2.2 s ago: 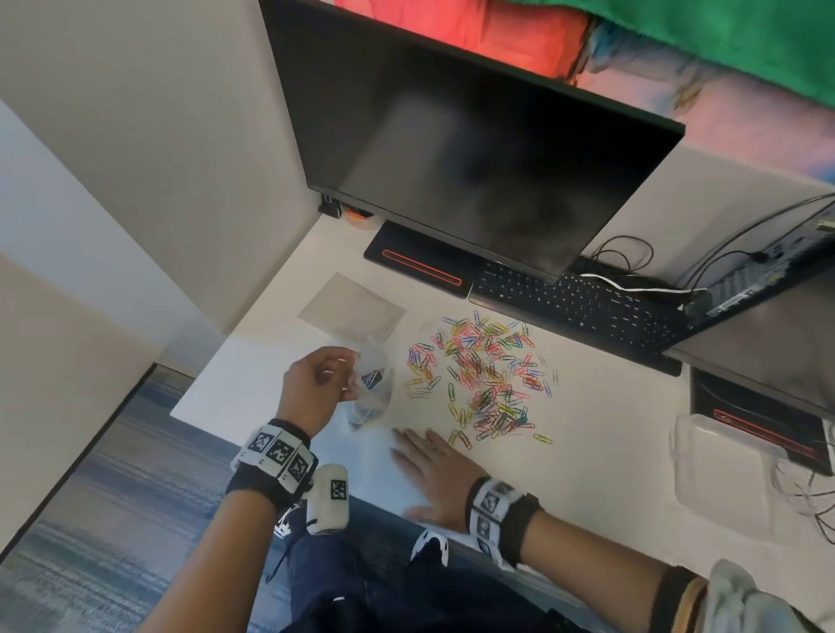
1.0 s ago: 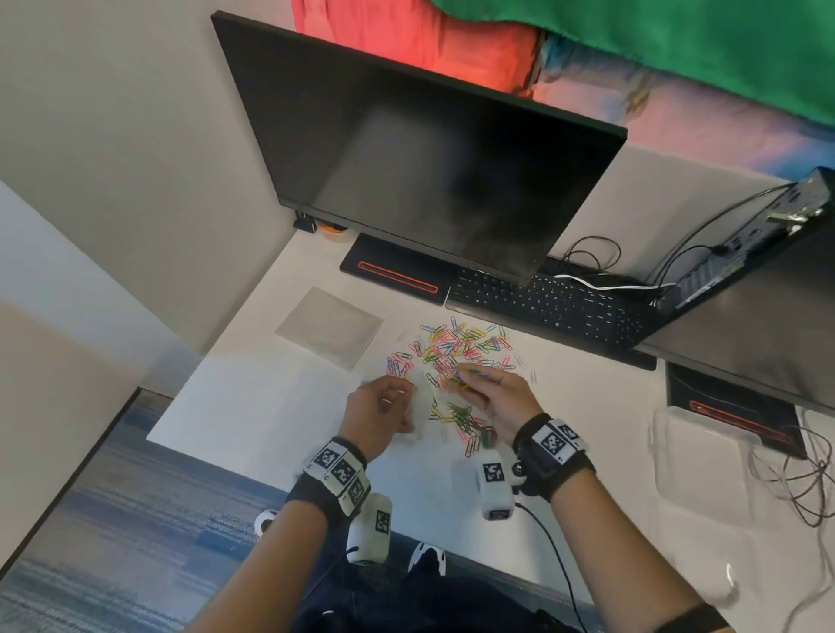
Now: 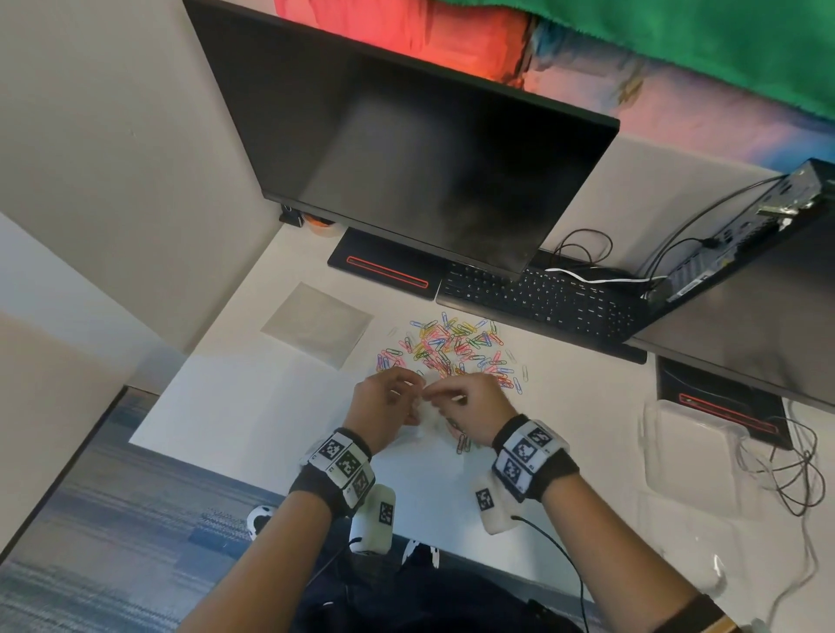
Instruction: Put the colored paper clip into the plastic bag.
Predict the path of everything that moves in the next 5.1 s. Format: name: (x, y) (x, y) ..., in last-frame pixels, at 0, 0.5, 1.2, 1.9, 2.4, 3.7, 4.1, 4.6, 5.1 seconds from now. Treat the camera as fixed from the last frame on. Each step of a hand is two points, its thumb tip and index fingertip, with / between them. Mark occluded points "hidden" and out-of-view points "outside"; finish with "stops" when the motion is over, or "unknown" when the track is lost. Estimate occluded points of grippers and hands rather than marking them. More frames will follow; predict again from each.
clear plastic bag: (425, 412) (399, 409) (405, 406) (421, 410) (407, 411) (397, 399) (409, 401) (408, 406) (391, 403)
left hand: (412, 389)/(420, 387) (391, 381)/(402, 377) (395, 386)/(404, 384) (417, 393)/(425, 391) (402, 389)/(413, 386) (383, 378)/(395, 374) (404, 376)/(416, 373) (403, 375)/(413, 373) (382, 376)/(397, 370)
right hand: (436, 396)/(424, 397) (464, 446)/(463, 396) (475, 395)/(473, 382) (431, 394)/(427, 410) (423, 386)/(420, 401) (466, 384)/(465, 380) (433, 374)/(429, 369) (420, 374)/(413, 391) (484, 383)/(496, 349)

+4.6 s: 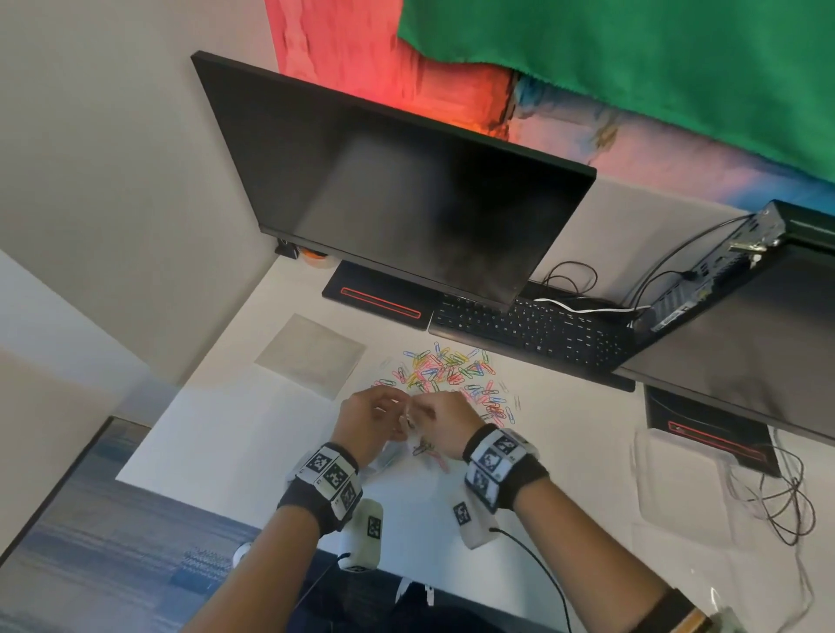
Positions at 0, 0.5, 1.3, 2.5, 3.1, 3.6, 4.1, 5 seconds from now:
clear plastic bag: (402, 439) (385, 436) (406, 432) (389, 429) (387, 427) (403, 430) (394, 430) (349, 424)
pile of colored paper clips: (449, 380) (441, 393) (446, 394) (438, 394) (436, 397) (437, 375) (434, 394) (424, 388)
left hand: (396, 408)/(407, 405) (376, 409)/(390, 403) (392, 411)/(405, 409) (374, 406)/(387, 403) (371, 407)/(387, 402) (393, 409)/(401, 405) (376, 415)/(388, 410) (327, 402)/(336, 398)
right hand: (413, 406)/(407, 423) (477, 414)/(488, 379) (485, 406)/(481, 405) (448, 430)/(466, 388) (458, 411)/(457, 407) (419, 410)/(404, 406) (448, 404)/(436, 397) (431, 426)/(428, 423)

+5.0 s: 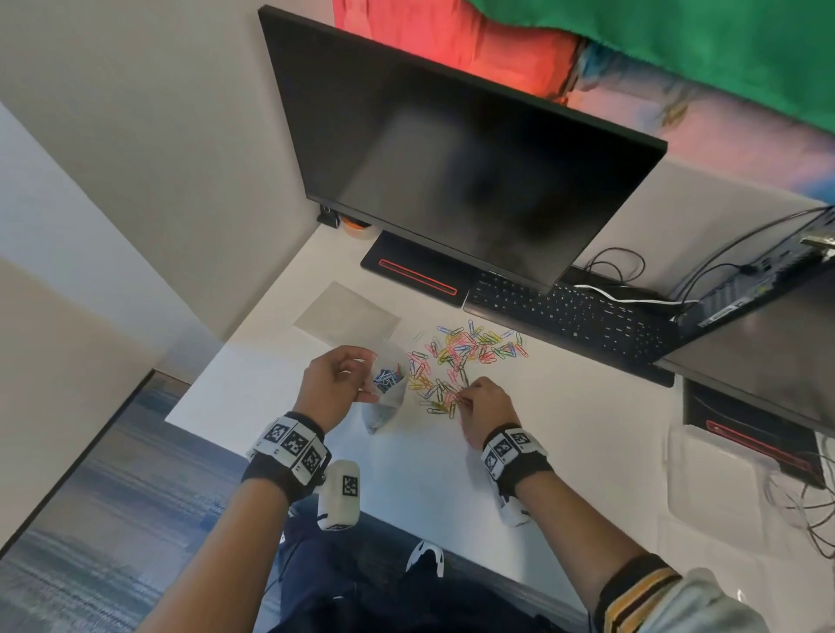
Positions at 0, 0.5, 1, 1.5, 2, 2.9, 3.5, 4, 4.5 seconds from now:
clear plastic bag: (385, 389) (409, 389) (424, 396) (409, 387) (380, 377) (406, 386) (422, 398) (390, 383) (363, 378)
pile of colored paper clips: (457, 363) (468, 368) (474, 345) (468, 352) (457, 358) (463, 363) (469, 346) (463, 359) (462, 352)
left hand: (365, 365)/(373, 363) (392, 380)/(406, 374) (412, 381)/(422, 378) (389, 374)/(400, 367) (361, 355)/(369, 352) (388, 375)/(397, 372) (418, 381)/(427, 381) (366, 367)/(381, 361) (333, 361)/(343, 358)
right hand: (462, 400)/(459, 397) (469, 363)/(467, 352) (432, 383)/(423, 392) (457, 377)/(457, 359) (446, 413)/(454, 374) (476, 384)/(477, 376) (436, 384)/(424, 387) (467, 421)/(486, 384) (420, 400)/(420, 366)

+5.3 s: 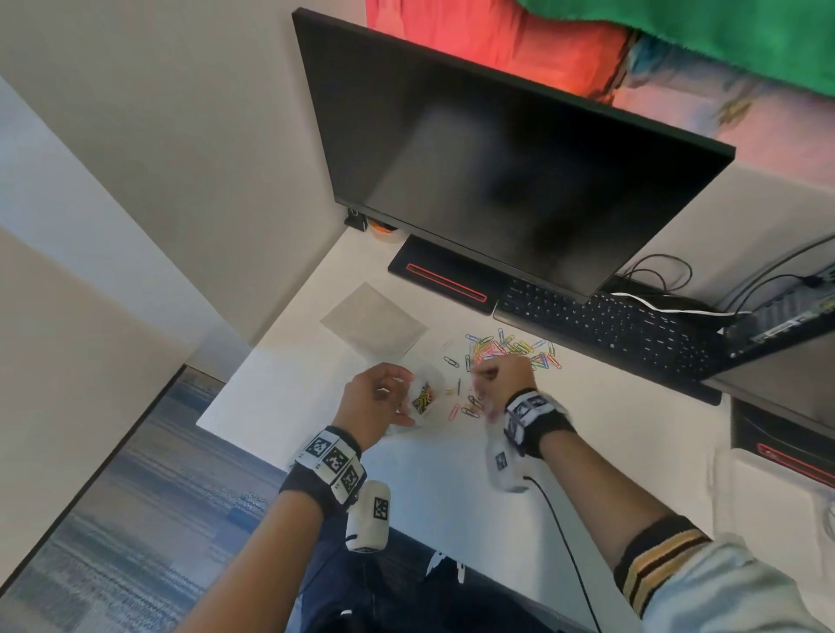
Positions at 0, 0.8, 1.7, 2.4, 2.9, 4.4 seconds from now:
clear plastic bag: (420, 398) (450, 409) (422, 377) (427, 386) (430, 388) (409, 386)
pile of colored paper clips: (498, 360) (511, 354) (482, 379) (471, 377) (506, 367) (474, 393)
left hand: (396, 391)/(410, 384) (442, 381)/(449, 379) (401, 356)/(413, 350) (421, 356)/(436, 349) (425, 357)/(440, 353) (396, 362)/(410, 360)
right hand: (483, 376)/(475, 381) (456, 394)/(453, 407) (508, 381)/(508, 358) (449, 357)/(448, 349) (443, 364)/(440, 373) (491, 368)/(493, 369)

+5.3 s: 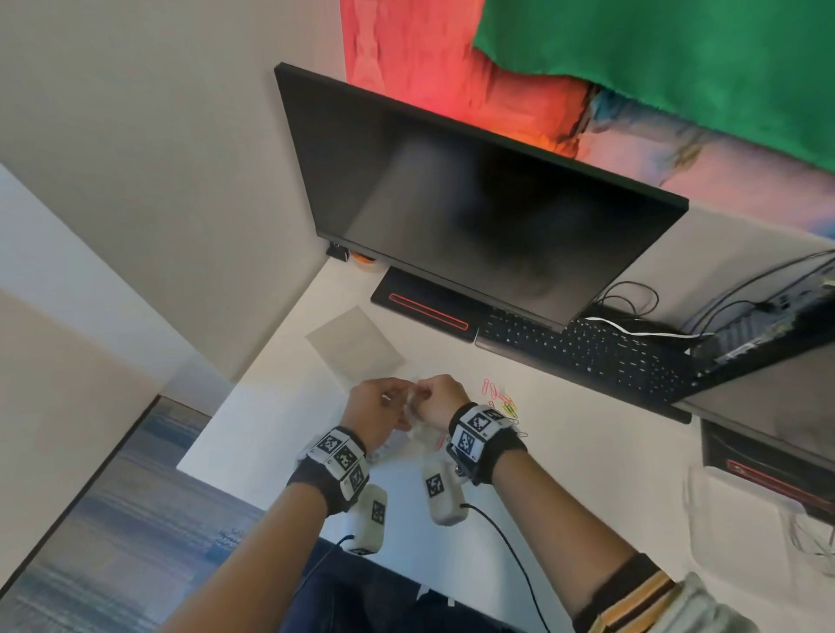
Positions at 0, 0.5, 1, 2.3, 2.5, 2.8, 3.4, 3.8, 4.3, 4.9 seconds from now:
clear plastic bag: (412, 420) (400, 427) (393, 413) (407, 415) (403, 417) (400, 413) (384, 411) (394, 414) (423, 418) (423, 426)
pile of colored paper clips: (500, 398) (497, 397) (454, 421) (455, 434) (452, 436) (447, 439) (500, 430) (468, 433) (487, 447) (488, 459)
left hand: (402, 394)/(421, 394) (397, 391)/(409, 389) (377, 391)/(391, 391) (394, 400)/(409, 401) (393, 401)/(410, 401) (385, 398)/(402, 395) (363, 397)/(379, 391) (376, 399)/(393, 397) (410, 403)/(424, 402) (408, 406)/(423, 400)
right hand: (417, 402)/(407, 408) (405, 408)/(408, 420) (468, 374)/(458, 366) (430, 402)/(424, 393) (416, 406)/(410, 402) (423, 393)/(410, 399) (444, 462)/(431, 432) (480, 460)/(470, 454) (463, 395)/(460, 385) (421, 415)/(419, 422)

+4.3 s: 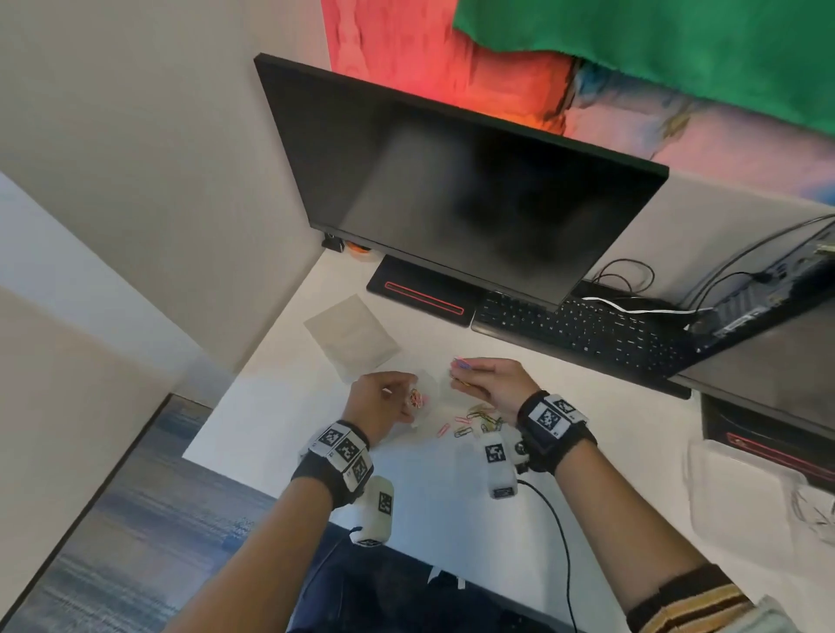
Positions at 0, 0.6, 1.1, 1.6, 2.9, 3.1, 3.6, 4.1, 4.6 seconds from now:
clear plastic bag: (417, 399) (418, 407) (405, 403) (416, 406) (442, 416) (446, 416) (427, 410) stops
pile of colored paper clips: (472, 420) (466, 427) (458, 437) (458, 437) hidden hidden (477, 431) (452, 440) (418, 417)
left hand: (404, 386)/(418, 384) (402, 388)/(417, 383) (382, 392)/(397, 389) (394, 395)/(409, 392) (431, 400)/(448, 397) (422, 398)/(437, 395) (408, 395)/(423, 391) (397, 399)/(412, 395) (396, 399)/(411, 395)
right hand: (456, 376)/(453, 367) (415, 397)/(414, 404) (432, 422)/(440, 390) (504, 434)/(487, 413) (453, 403)/(438, 409) (455, 398)/(448, 397) (467, 461)/(497, 412) (471, 450)/(460, 409) (493, 449)/(474, 428)

